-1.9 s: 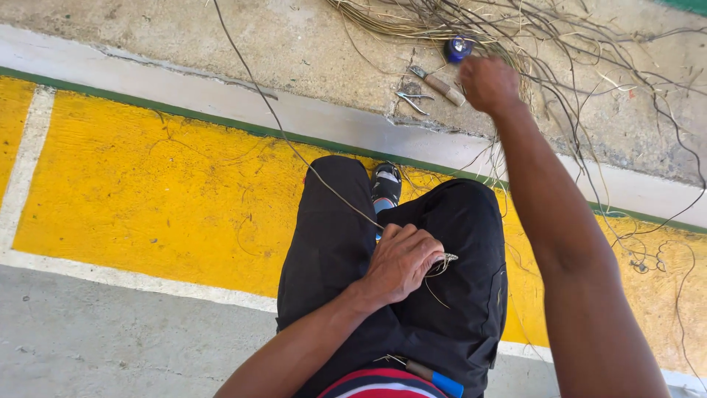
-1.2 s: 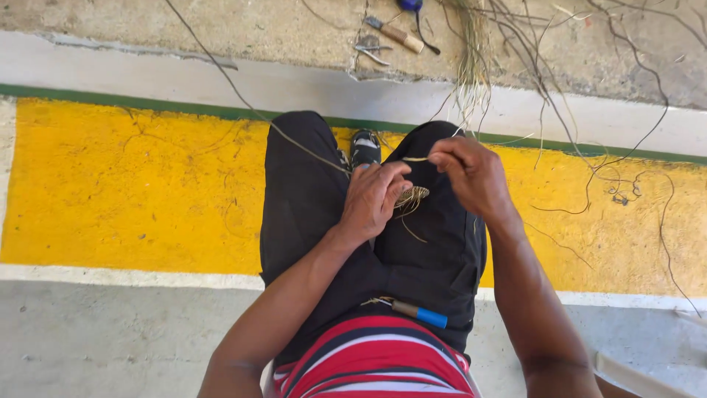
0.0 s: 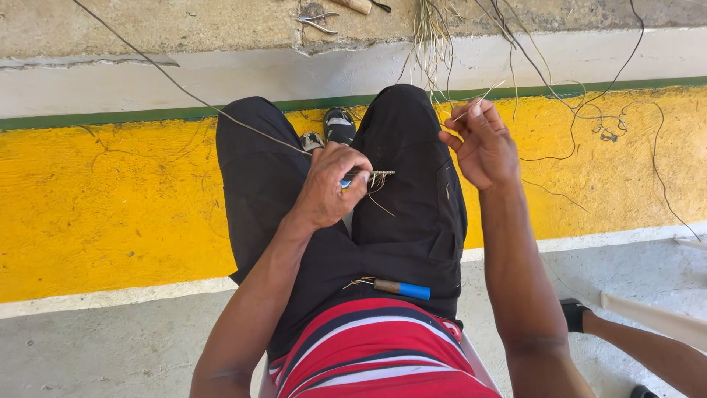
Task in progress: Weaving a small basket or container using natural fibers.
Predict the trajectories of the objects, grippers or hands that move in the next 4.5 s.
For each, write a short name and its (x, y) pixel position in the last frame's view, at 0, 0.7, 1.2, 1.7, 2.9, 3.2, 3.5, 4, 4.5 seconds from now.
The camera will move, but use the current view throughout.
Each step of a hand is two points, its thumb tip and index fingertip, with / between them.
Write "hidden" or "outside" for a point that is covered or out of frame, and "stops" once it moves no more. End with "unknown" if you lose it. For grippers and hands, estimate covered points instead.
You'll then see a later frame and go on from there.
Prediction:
long pale fiber strand: (486, 94) (516, 209) (512, 207) (510, 205) (499, 173) (504, 185) (499, 168) (431, 285) (405, 285)
left hand: (365, 172)/(366, 166) (365, 164)/(364, 157) (364, 159)/(364, 154) (363, 158)/(363, 153) (364, 158)/(363, 155) (362, 161)/(362, 158) (362, 167)/(363, 163) (371, 187)/(368, 179) (372, 186)/(373, 180)
right hand: (480, 111)/(475, 112) (391, 178)/(391, 173) (386, 173)/(386, 168) (385, 171)/(386, 165) (378, 166)/(379, 161) (376, 171)/(380, 165) (377, 171)/(379, 165) (382, 182)/(375, 174) (397, 156)/(395, 153)

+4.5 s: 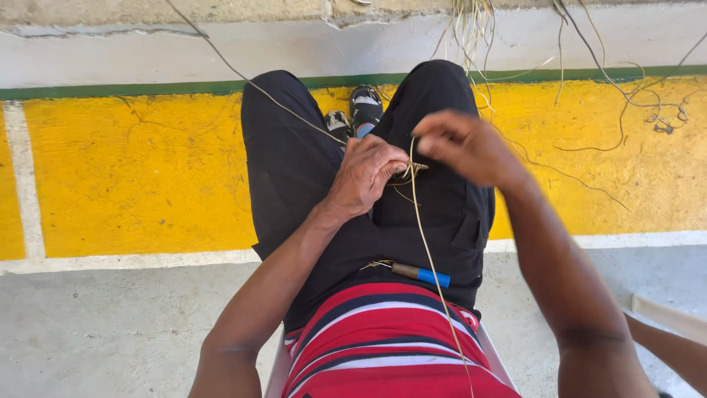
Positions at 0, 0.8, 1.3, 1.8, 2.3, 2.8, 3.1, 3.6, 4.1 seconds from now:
long pale fiber strand: (433, 271) hidden hidden (438, 107) (455, 78) (445, 81) (447, 78) (463, 185) (434, 184)
left hand: (405, 167)/(407, 162) (403, 169)/(407, 164) (402, 165)/(406, 160) (403, 163)/(404, 155) (408, 166)/(410, 147) (409, 164)/(412, 143) (403, 162)/(412, 137) (397, 173)/(399, 167) (395, 159)/(397, 153)

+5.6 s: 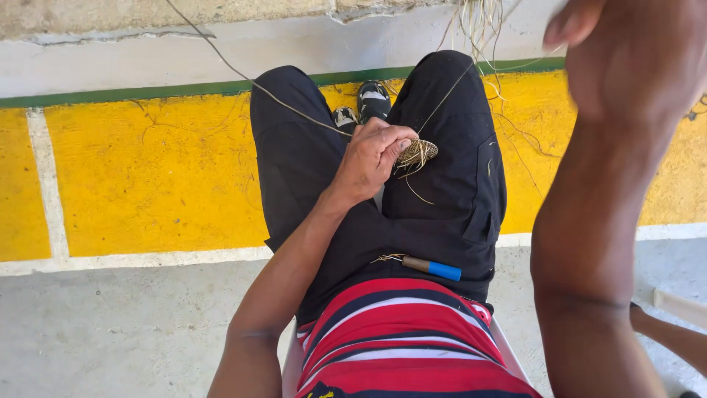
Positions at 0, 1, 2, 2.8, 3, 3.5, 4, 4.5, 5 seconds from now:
long pale fiber strand: hidden (434, 72) (413, 128) (399, 89) (407, 80) (444, 42) (443, 64) (447, 70) (453, 176)

